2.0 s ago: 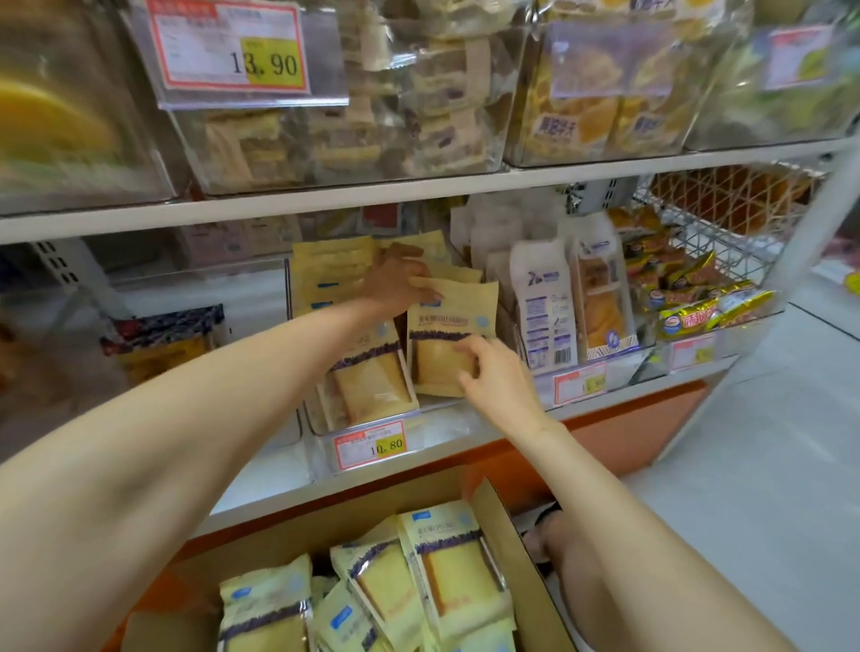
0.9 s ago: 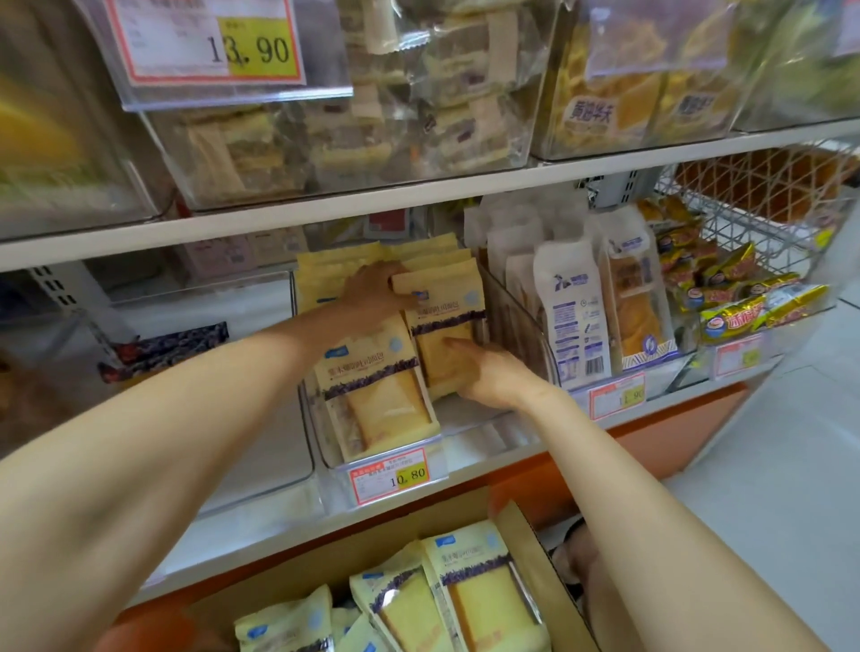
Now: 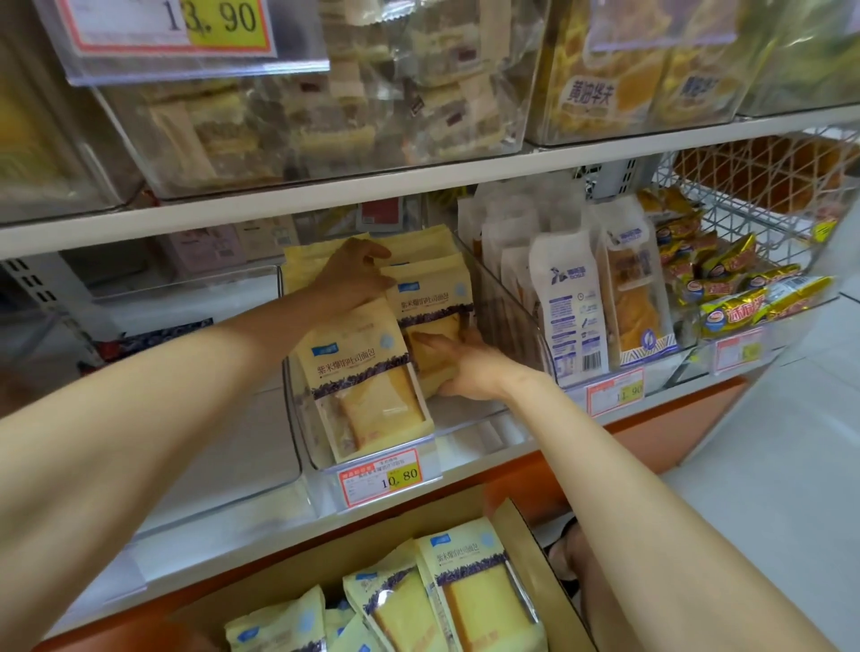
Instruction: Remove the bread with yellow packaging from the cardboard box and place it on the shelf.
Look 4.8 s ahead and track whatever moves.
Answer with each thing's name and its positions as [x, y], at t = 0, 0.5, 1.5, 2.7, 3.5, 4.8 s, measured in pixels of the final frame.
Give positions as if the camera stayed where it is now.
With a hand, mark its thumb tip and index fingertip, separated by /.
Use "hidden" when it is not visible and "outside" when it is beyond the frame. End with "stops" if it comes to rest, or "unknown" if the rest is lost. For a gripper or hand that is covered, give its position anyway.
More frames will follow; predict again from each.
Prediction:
yellow bread packet: [434, 312] [432, 328] [444, 375] stops
yellow bread packet: [478, 591] [478, 591] [478, 591] [498, 571] [518, 584] [535, 399]
yellow bread packet: [396, 605] [396, 605] [396, 605] [414, 625] [436, 603] [362, 434]
left hand: [392, 276]/[387, 249] [332, 366]/[341, 344] [462, 599]/[437, 586] [397, 604]/[384, 591] [431, 622]/[420, 589] [336, 466]/[338, 380]
right hand: [443, 386]/[415, 329] [431, 376]/[422, 330] [492, 584]/[477, 556] [505, 586]/[480, 529] [516, 588]/[482, 533] [558, 407]/[561, 334]

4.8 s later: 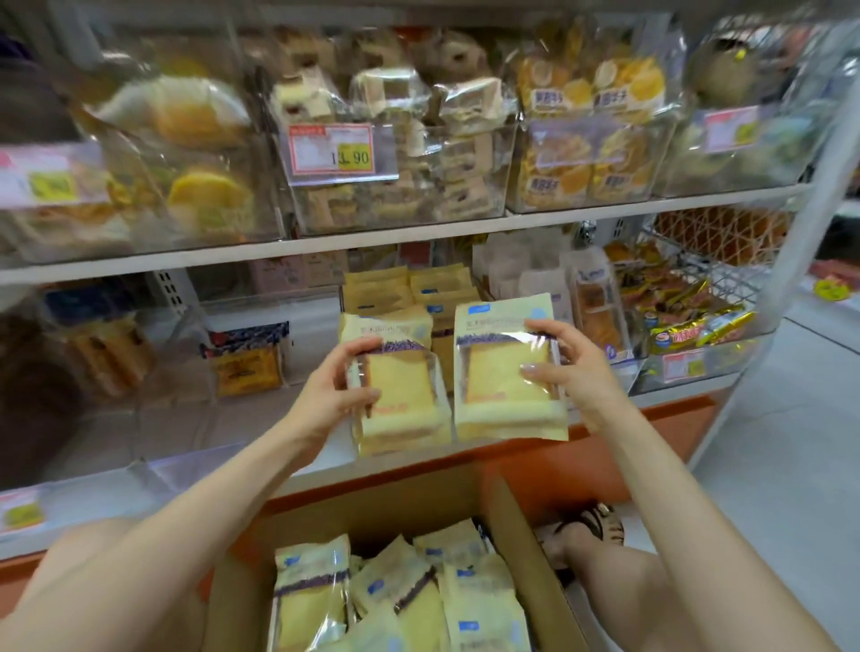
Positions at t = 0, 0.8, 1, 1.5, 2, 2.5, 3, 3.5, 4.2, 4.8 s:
yellow bread packet: [508, 370] [461, 346] [462, 353] [467, 332] hidden hidden hidden hidden hidden hidden
yellow bread packet: [395, 380] [387, 324] [391, 325] [472, 378] [465, 357] [459, 337] [443, 358] stops
yellow bread packet: [370, 635] [370, 635] [370, 635] [370, 635] [370, 635] [370, 635] [370, 635] [370, 635] outside [370, 516]
yellow bread packet: [486, 626] [486, 626] [486, 626] [486, 626] [486, 626] [486, 626] [486, 626] [486, 626] outside [486, 499]
left hand: [379, 396]/[384, 342] [381, 347]/[384, 308] [388, 344]/[392, 305] [456, 391]/[472, 361] [439, 380]/[451, 361] [445, 371]/[448, 345] [412, 405]/[419, 386] [369, 618]/[370, 595] [370, 617]/[369, 619] [370, 478]/[371, 484]
right hand: [520, 371]/[523, 325] [467, 357]/[460, 317] [473, 344]/[470, 317] [491, 362]/[478, 348] [462, 374]/[481, 399] [459, 369]/[460, 376] [446, 397]/[430, 382] [468, 620]/[455, 576] [481, 621]/[489, 587] [493, 456]/[508, 457]

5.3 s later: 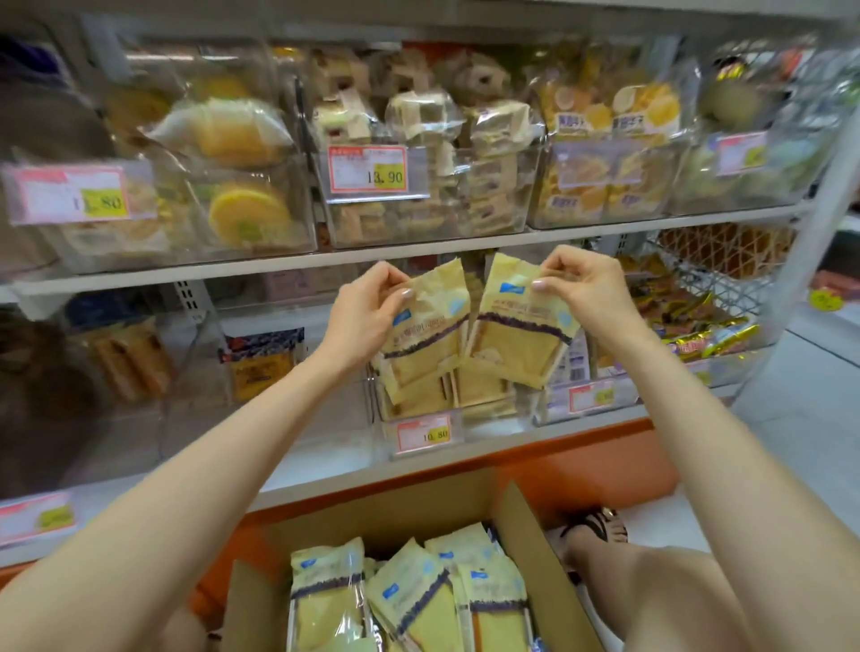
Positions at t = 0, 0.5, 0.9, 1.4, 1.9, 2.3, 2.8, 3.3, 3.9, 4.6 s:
yellow bread packet: [423, 329] [422, 384] [414, 372] [413, 367] [409, 366] [412, 360] [411, 372] stops
yellow bread packet: [521, 323] [498, 378] [488, 367] [484, 359] [480, 358] [483, 363] [485, 384] stops
yellow bread packet: [494, 605] [494, 605] [494, 605] [494, 605] [494, 605] [494, 605] [494, 605] [493, 632] [488, 630] [478, 626]
left hand: [410, 288]/[408, 291] [405, 354]/[402, 349] [426, 398]/[436, 388] [432, 409]/[445, 376] [427, 403]/[437, 388] [441, 388]/[446, 374] [393, 573]/[404, 551] outside/[336, 637] outside outside
right hand: [530, 282]/[540, 286] [492, 344]/[491, 339] [482, 376]/[470, 375] [473, 392]/[457, 379] [488, 372]/[465, 335] [496, 376]/[477, 353] [494, 573]/[465, 537] [501, 583]/[478, 563] [491, 593]/[474, 560] [477, 560]/[474, 564]

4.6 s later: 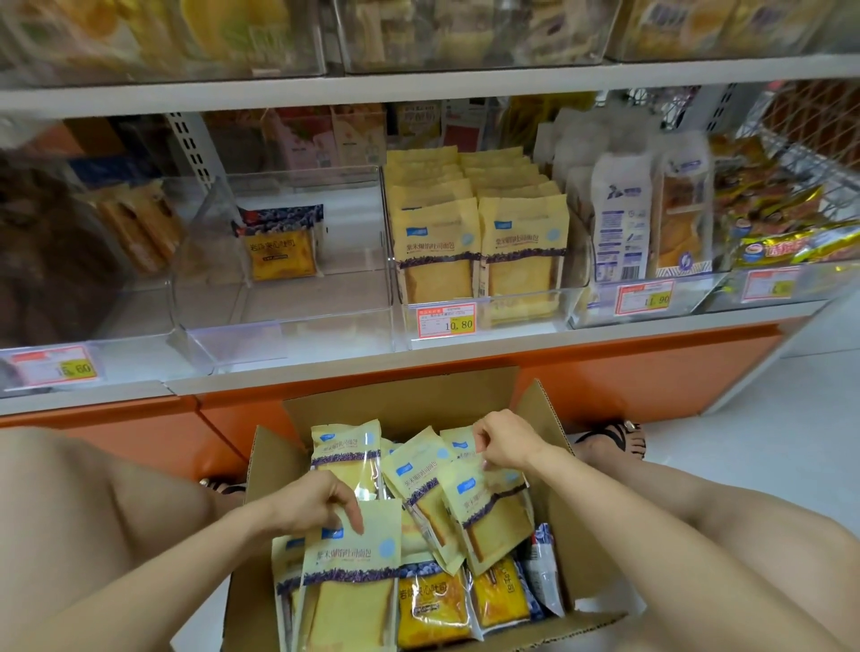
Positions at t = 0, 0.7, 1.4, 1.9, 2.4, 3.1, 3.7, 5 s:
yellow bread packet: [349, 575] [405, 540] [414, 420] [455, 204] [445, 264] [436, 253] [440, 262] [440, 262]
yellow bread packet: [486, 508] [495, 506] [516, 384] [582, 194] [534, 266] stops
yellow bread packet: [286, 589] [286, 589] [286, 589] [286, 589] [286, 589] [286, 589] [286, 589] [332, 577]
yellow bread packet: [423, 491] [423, 491] [423, 491] [423, 491] [423, 491] [423, 491] [423, 491] [438, 536]
left hand: [341, 520]/[365, 525] [364, 504]/[390, 501] [382, 404]/[409, 386] [410, 181]/[444, 155] [427, 252]/[441, 236] [489, 305]/[478, 273] [434, 341]/[444, 320] [331, 522]/[326, 514]
right hand: [491, 452]/[487, 455] [499, 472]/[482, 483] [562, 365]/[524, 363] [637, 164]/[597, 147] [590, 220]/[541, 214] [498, 273]/[494, 274] [465, 341]/[453, 319] [445, 491]/[427, 442]

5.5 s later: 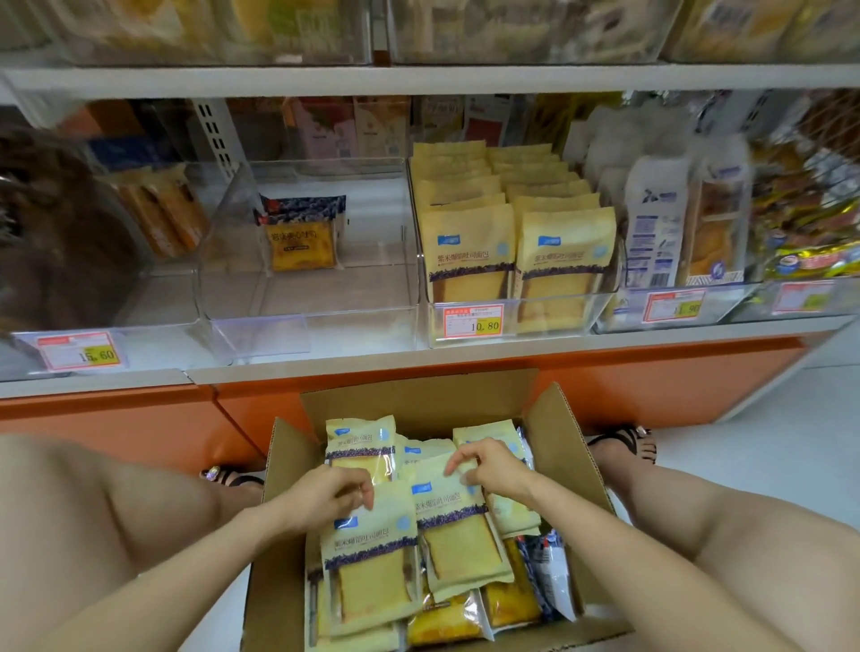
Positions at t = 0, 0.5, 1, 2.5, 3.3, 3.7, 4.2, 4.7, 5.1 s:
yellow bread packet: [370, 555] [423, 438] [515, 230] [503, 256] [497, 272] [484, 266] [478, 259] [473, 247] [470, 254]
yellow bread packet: [454, 524] [509, 415] [623, 220] [577, 263] [565, 274] [574, 273] [569, 260] [568, 254] [564, 262]
left hand: [358, 494]/[370, 507] [413, 392]/[434, 396] [473, 176]/[502, 177] [489, 279]/[486, 225] [486, 286]/[487, 241] [473, 242]/[467, 220] [483, 353]/[496, 295] [510, 308]/[513, 255] [524, 327]/[520, 261]
right hand: [465, 477]/[449, 474] [538, 384]/[514, 366] [674, 180]/[655, 146] [582, 259]/[593, 208] [575, 275]/[584, 235] [606, 217]/[601, 213] [548, 307]/[543, 271] [527, 291]/[533, 241] [519, 306]/[529, 263]

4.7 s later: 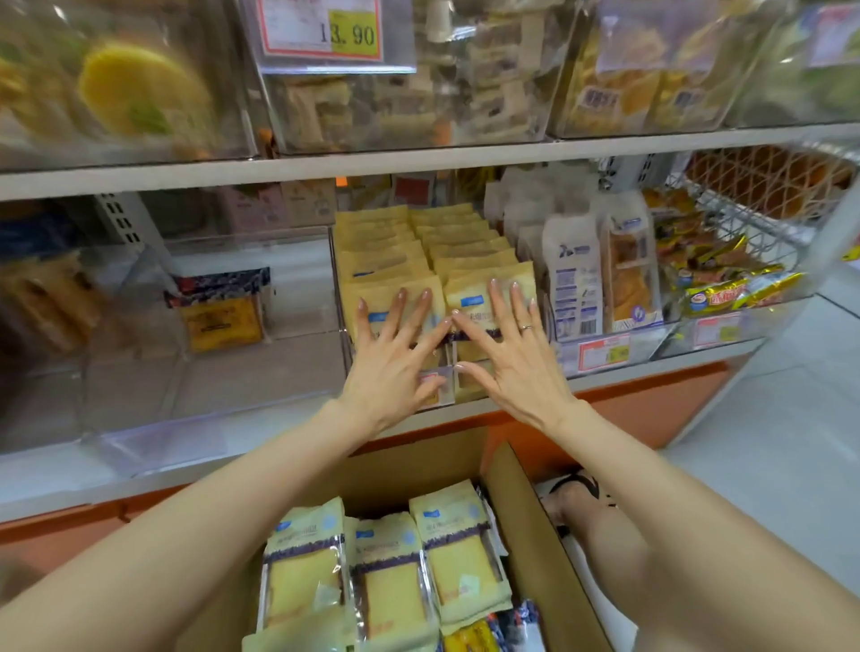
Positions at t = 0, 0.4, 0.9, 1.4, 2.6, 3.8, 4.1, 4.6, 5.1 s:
yellow bread packet: [395, 323] [393, 331] [391, 322] [393, 331] [401, 343] [408, 354] stops
yellow bread packet: [492, 320] [490, 327] [491, 319] [494, 329] [496, 327] [496, 327] [499, 336] [497, 340] [504, 336]
left hand: [444, 376]/[442, 320] [459, 397]/[450, 326] [448, 360]/[443, 296] [440, 356]/[426, 298] [381, 355]/[367, 308] [477, 307]/[449, 271] [477, 314]/[456, 271] [476, 318]/[462, 302] [470, 281]/[461, 288]
right hand: [459, 357]/[460, 305] [452, 373]/[460, 325] [441, 327]/[444, 281] [455, 350]/[468, 297] [436, 346]/[449, 349] [536, 318]/[547, 311] [523, 318]/[535, 317] [525, 320]/[531, 326] [542, 304]/[548, 315]

